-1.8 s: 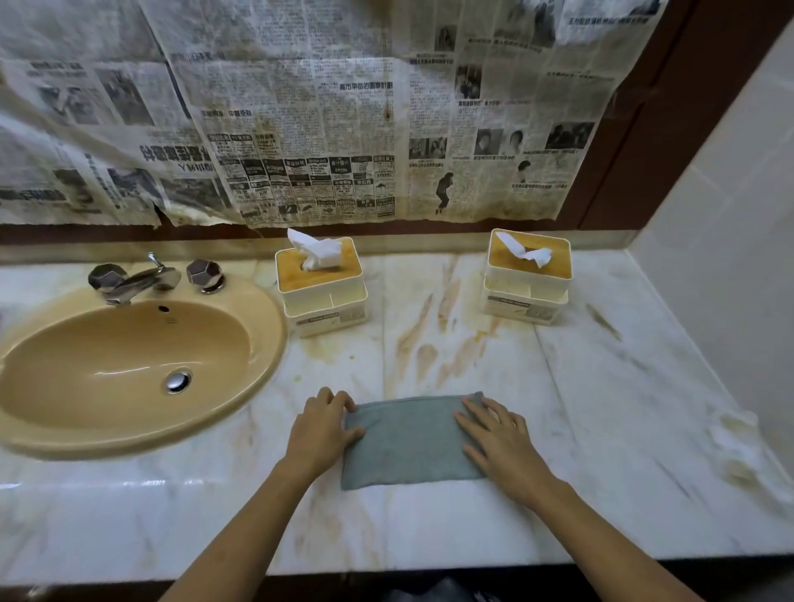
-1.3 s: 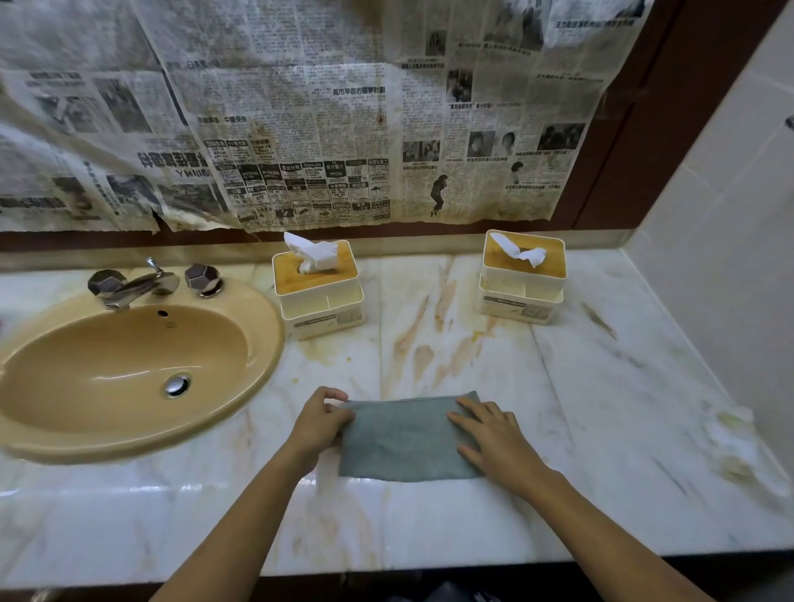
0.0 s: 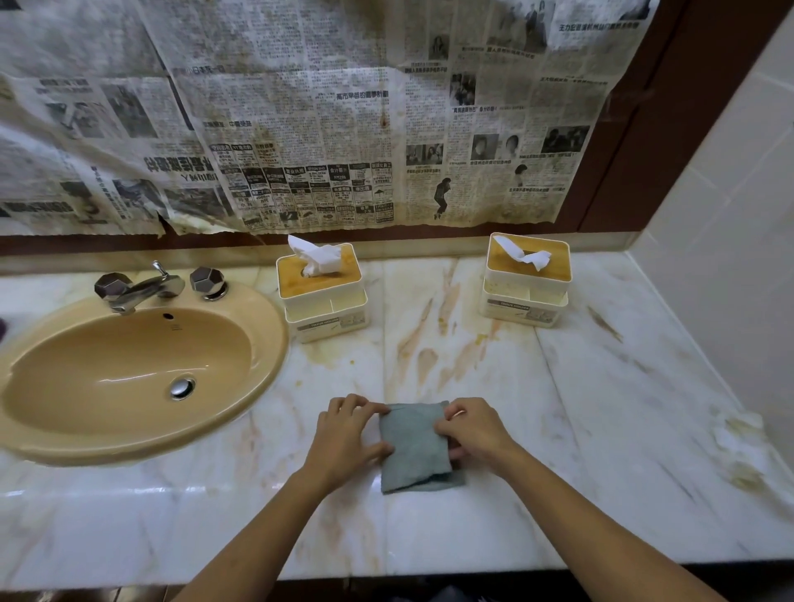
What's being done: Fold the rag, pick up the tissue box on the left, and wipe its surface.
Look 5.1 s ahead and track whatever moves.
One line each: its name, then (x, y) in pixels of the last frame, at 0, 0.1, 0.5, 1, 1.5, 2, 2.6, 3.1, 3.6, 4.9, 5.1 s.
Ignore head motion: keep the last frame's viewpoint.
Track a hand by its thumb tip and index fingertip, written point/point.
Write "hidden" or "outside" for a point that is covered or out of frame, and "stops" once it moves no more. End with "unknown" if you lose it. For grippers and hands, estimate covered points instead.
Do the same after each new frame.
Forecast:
grey-green cloth rag: (417, 447) (420, 447) (421, 446) (422, 448) (420, 438) (421, 337) (429, 336) (449, 317) (417, 304) (398, 367) (451, 316)
white tissue box with wooden lid: (323, 292) (323, 292) (323, 292) (323, 292) (323, 292) (326, 291) (328, 301) (371, 303) (378, 332) (391, 339) (390, 347)
left hand: (394, 442)/(386, 407) (396, 446)/(389, 408) (397, 451)/(394, 410) (399, 447)/(396, 416) (301, 301)/(302, 298) (321, 264)/(321, 267) (325, 276)/(325, 280) (352, 275)/(352, 291) (372, 304)/(368, 316) (377, 308)/(372, 330) (381, 308)/(383, 328)
right hand: (440, 429)/(446, 429) (450, 435)/(453, 432) (451, 436)/(441, 419) (430, 437)/(431, 404) (429, 421)/(435, 417) (432, 326)/(422, 323) (448, 320)/(435, 318) (476, 302)/(459, 296) (400, 346)/(386, 309) (404, 405)/(387, 371) (445, 350)/(435, 317)

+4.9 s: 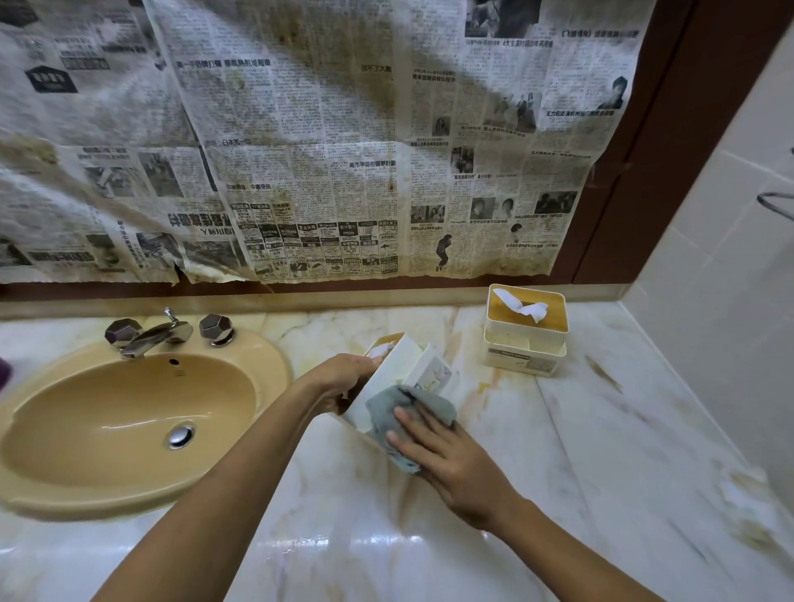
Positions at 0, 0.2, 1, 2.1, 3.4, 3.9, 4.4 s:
grey-green cloth rag: (407, 420) (458, 370) (406, 402) (396, 410) (456, 421) stops
white tissue box with wooden lid: (397, 390) (396, 398) (398, 393) (390, 403) (356, 418) stops
left hand: (384, 358)/(379, 381) (388, 359)/(389, 378) (390, 357)/(402, 380) (389, 365)/(385, 398) (371, 403)/(353, 401) (378, 405)/(361, 404) (369, 393)/(359, 367)
right hand: (411, 458)/(394, 423) (451, 402)/(441, 369) (385, 445)/(365, 406) (387, 447)/(362, 419) (469, 402)/(461, 395) (469, 396)/(459, 390) (464, 395)/(455, 390)

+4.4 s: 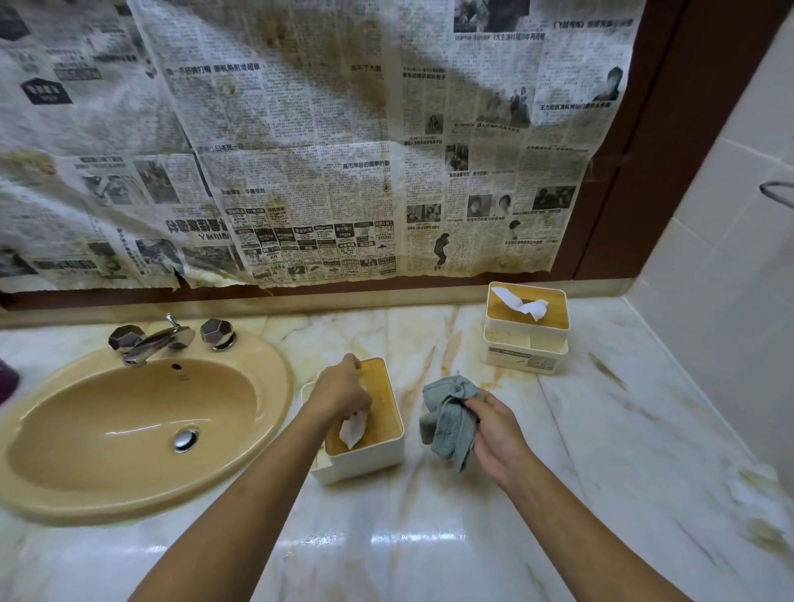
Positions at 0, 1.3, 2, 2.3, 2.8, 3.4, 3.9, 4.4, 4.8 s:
grey-green cloth rag: (449, 420) (452, 418) (421, 381) (422, 383) (427, 359) (440, 347) (478, 386) (405, 362) (405, 359)
white tissue box with wooden lid: (355, 420) (354, 421) (388, 420) (388, 420) (399, 403) (397, 403) (376, 400) (375, 389) (375, 390)
left hand: (367, 395)/(357, 369) (374, 385)/(357, 372) (385, 383)/(389, 366) (386, 378)/(393, 366) (394, 359)/(395, 351) (393, 373)/(393, 361) (377, 354)/(372, 361) (380, 363)/(374, 364) (381, 356)/(374, 360)
right hand: (461, 396)/(454, 391) (467, 394)/(460, 386) (405, 394)/(396, 355) (406, 392)/(396, 354) (415, 378)/(411, 337) (453, 346)/(434, 329) (495, 358)/(482, 358) (408, 377)/(394, 340) (411, 381)/(391, 341)

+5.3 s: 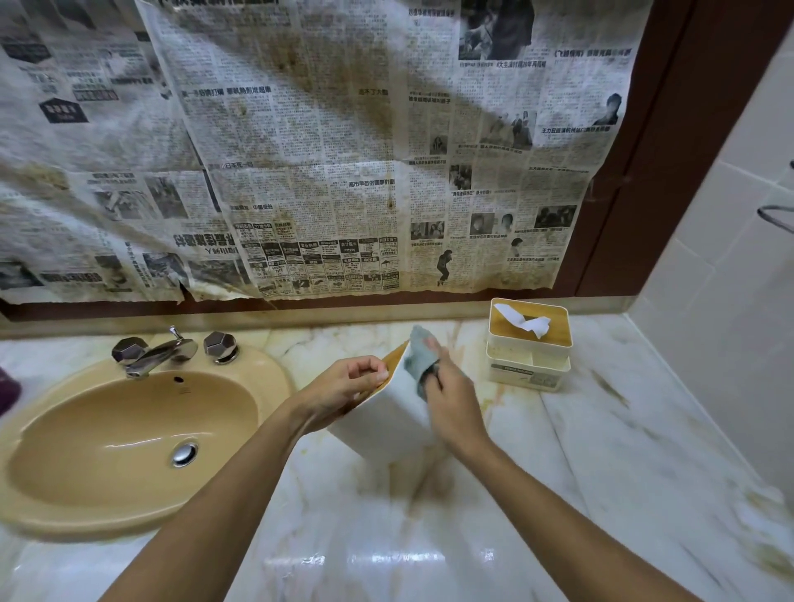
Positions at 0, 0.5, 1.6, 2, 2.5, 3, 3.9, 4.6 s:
grey-green cloth rag: (421, 357) (449, 387) (465, 418) (462, 417) (463, 417) (467, 418) (431, 412) (445, 439)
white tissue box with wooden lid: (385, 407) (390, 417) (376, 442) (374, 442) (374, 442) (377, 440) (371, 430) (384, 430)
left hand: (392, 375)/(384, 379) (394, 403)/(383, 397) (361, 434)/(363, 424) (360, 411)/(358, 410) (364, 389)/(354, 413) (363, 403)/(360, 420) (377, 396)/(355, 413) (398, 407)/(386, 411)
right hand: (429, 370)/(422, 338) (463, 378)/(442, 361) (478, 400)/(463, 390) (475, 400)/(460, 388) (475, 398)/(460, 387) (479, 400)/(462, 389) (436, 412)/(432, 403) (441, 400)/(428, 411)

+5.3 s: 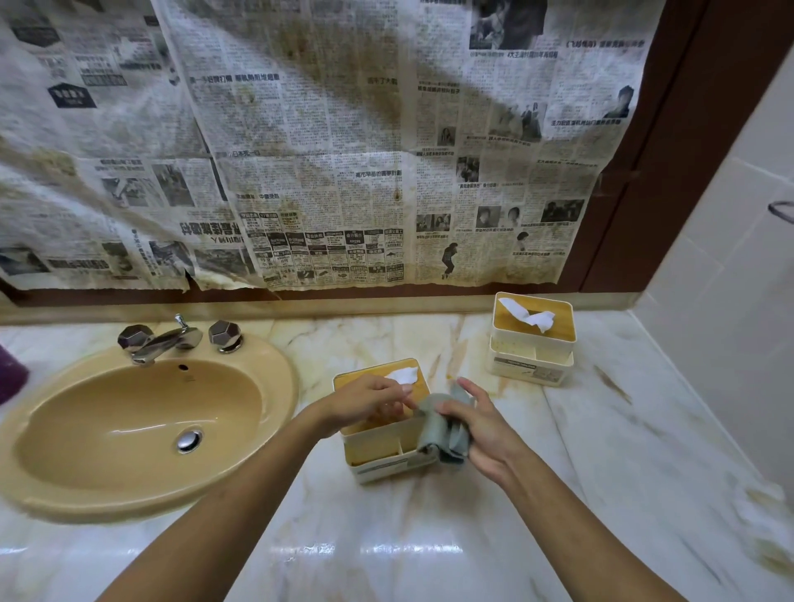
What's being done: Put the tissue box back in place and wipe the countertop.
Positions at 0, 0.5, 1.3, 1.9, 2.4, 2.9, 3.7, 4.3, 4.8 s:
grey-green cloth rag: (443, 426) (426, 388) (423, 367) (418, 374) (406, 396) (381, 441) (362, 449) (366, 452) (356, 449)
left hand: (412, 387)/(413, 412) (407, 381)/(400, 367) (392, 343)/(390, 336) (400, 359)/(402, 341) (383, 395)/(379, 382) (338, 412)/(371, 397) (346, 442)/(360, 396) (352, 441)/(341, 373) (346, 435)/(337, 374)
right hand: (434, 404)/(448, 380) (446, 392)/(447, 335) (463, 353)/(442, 348) (461, 369)/(436, 367) (411, 401)/(410, 388) (388, 425)/(371, 419) (384, 452)/(374, 443) (391, 464)/(383, 451) (382, 456)/(372, 441)

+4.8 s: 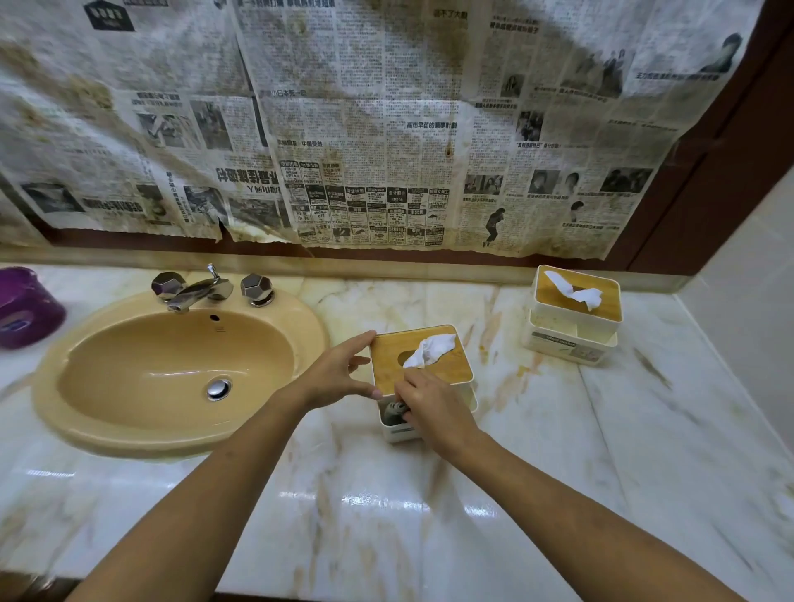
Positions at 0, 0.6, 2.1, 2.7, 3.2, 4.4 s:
grey-green cloth rag: (393, 411) (395, 406) (403, 421) (456, 403) (447, 407) (447, 411)
right hand: (418, 420)/(411, 405) (418, 408)/(416, 396) (416, 421)/(407, 417) (467, 391)/(456, 384) (461, 415)/(450, 403) (451, 411)/(442, 415)

